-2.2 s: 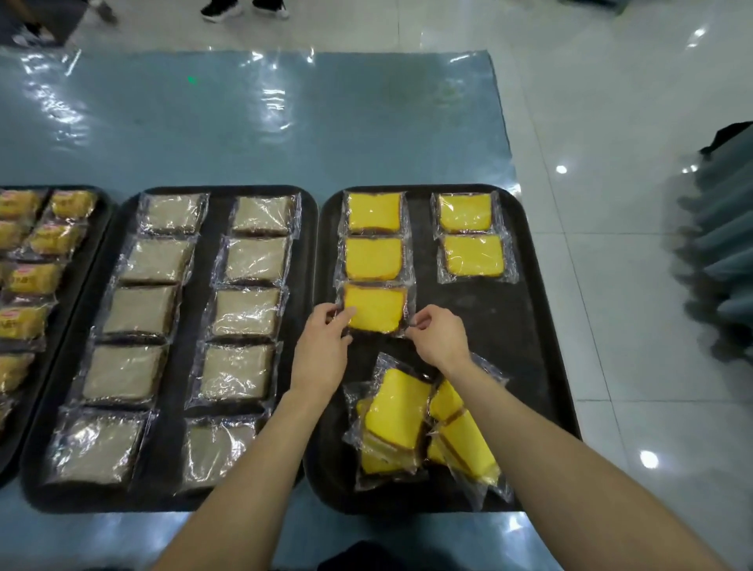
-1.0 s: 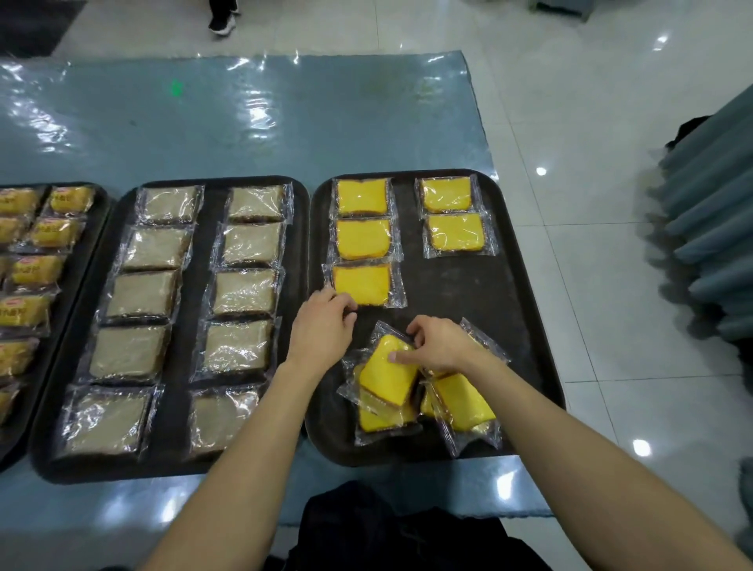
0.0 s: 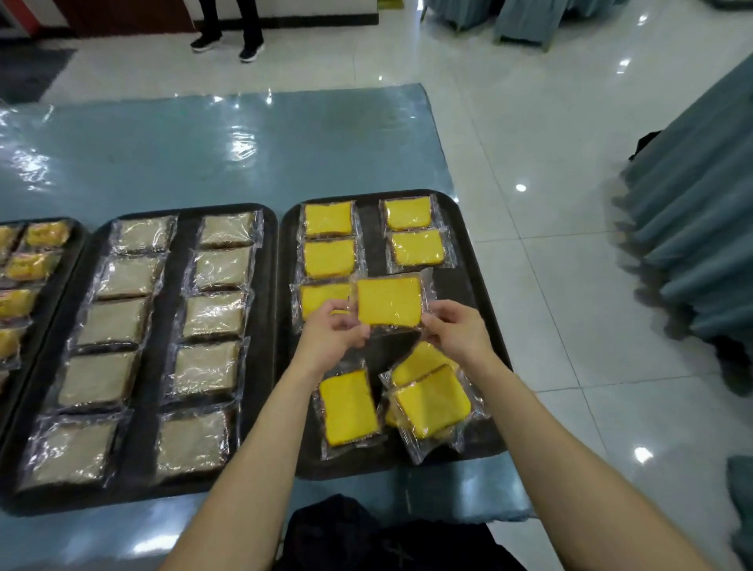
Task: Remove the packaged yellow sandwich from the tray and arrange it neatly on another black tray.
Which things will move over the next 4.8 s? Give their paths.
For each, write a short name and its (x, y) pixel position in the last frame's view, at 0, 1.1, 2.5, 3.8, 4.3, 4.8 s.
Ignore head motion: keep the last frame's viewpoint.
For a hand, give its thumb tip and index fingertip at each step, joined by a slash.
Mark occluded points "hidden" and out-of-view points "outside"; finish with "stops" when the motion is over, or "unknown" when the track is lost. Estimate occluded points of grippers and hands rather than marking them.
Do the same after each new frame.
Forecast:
packaged yellow sandwich: (389, 300) (422, 291) stops
packaged yellow sandwich: (348, 406) (348, 406) (306, 347) (329, 353) stops
packaged yellow sandwich: (419, 365) (419, 365) (419, 365) (419, 365) (419, 365) (435, 353)
packaged yellow sandwich: (433, 401) (433, 401) (433, 401) (433, 401) (468, 420) (468, 405)
packaged yellow sandwich: (398, 417) hidden (412, 421) (415, 414) stops
left hand: (370, 328)/(356, 309) (397, 316)/(411, 285) (269, 332)/(268, 340) (292, 350)/(285, 343) (410, 348)/(398, 359) (428, 341)/(412, 322)
right hand: (426, 318)/(422, 312) (458, 316)/(457, 287) (376, 391)/(384, 376) (371, 340)/(375, 335) (459, 372)/(478, 366) (455, 395)/(486, 369)

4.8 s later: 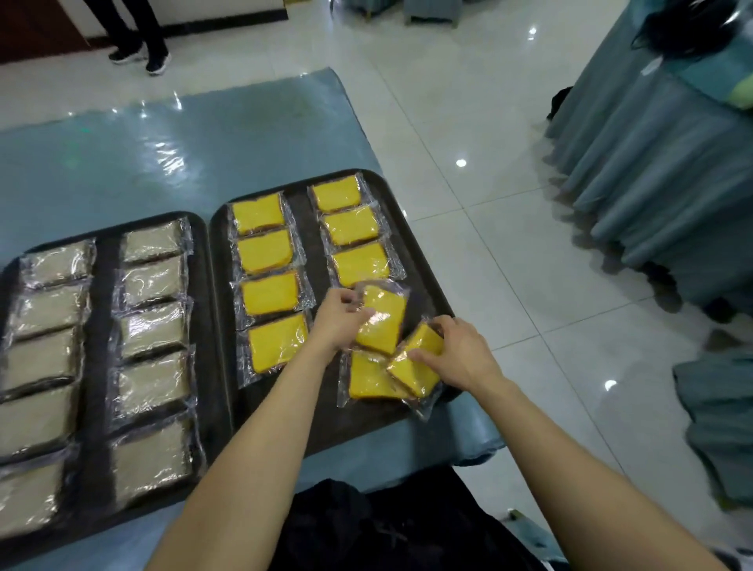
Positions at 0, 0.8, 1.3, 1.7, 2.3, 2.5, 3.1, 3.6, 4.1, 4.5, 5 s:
packaged yellow sandwich: (380, 318) (268, 353) (289, 406) (290, 403) (283, 406) stops
packaged yellow sandwich: (419, 359) (422, 351) (422, 351) (422, 351) (423, 351) (435, 320) (387, 316) (379, 310) stops
packaged yellow sandwich: (374, 377) (374, 377) (374, 377) (374, 377) (382, 374) (397, 380) (394, 381) (394, 381) (394, 381) (395, 381) (399, 366)
left hand: (374, 310)/(357, 296) (246, 374)/(239, 380) (271, 429)/(255, 438) (270, 431)/(231, 428) (367, 376)/(366, 337) (378, 386)/(372, 353) (349, 333)/(346, 327) (351, 327)/(349, 328) (349, 326)/(340, 325) (354, 358)/(340, 377) (366, 360)/(359, 365)
right hand: (408, 354)/(434, 326) (311, 346)/(321, 353) (328, 398)/(339, 401) (336, 348)/(344, 352) (414, 352)/(443, 323) (438, 304)/(449, 297) (415, 316)/(413, 315) (415, 304)/(411, 293) (412, 300)/(416, 289) (417, 342)/(437, 351) (427, 350)/(431, 346)

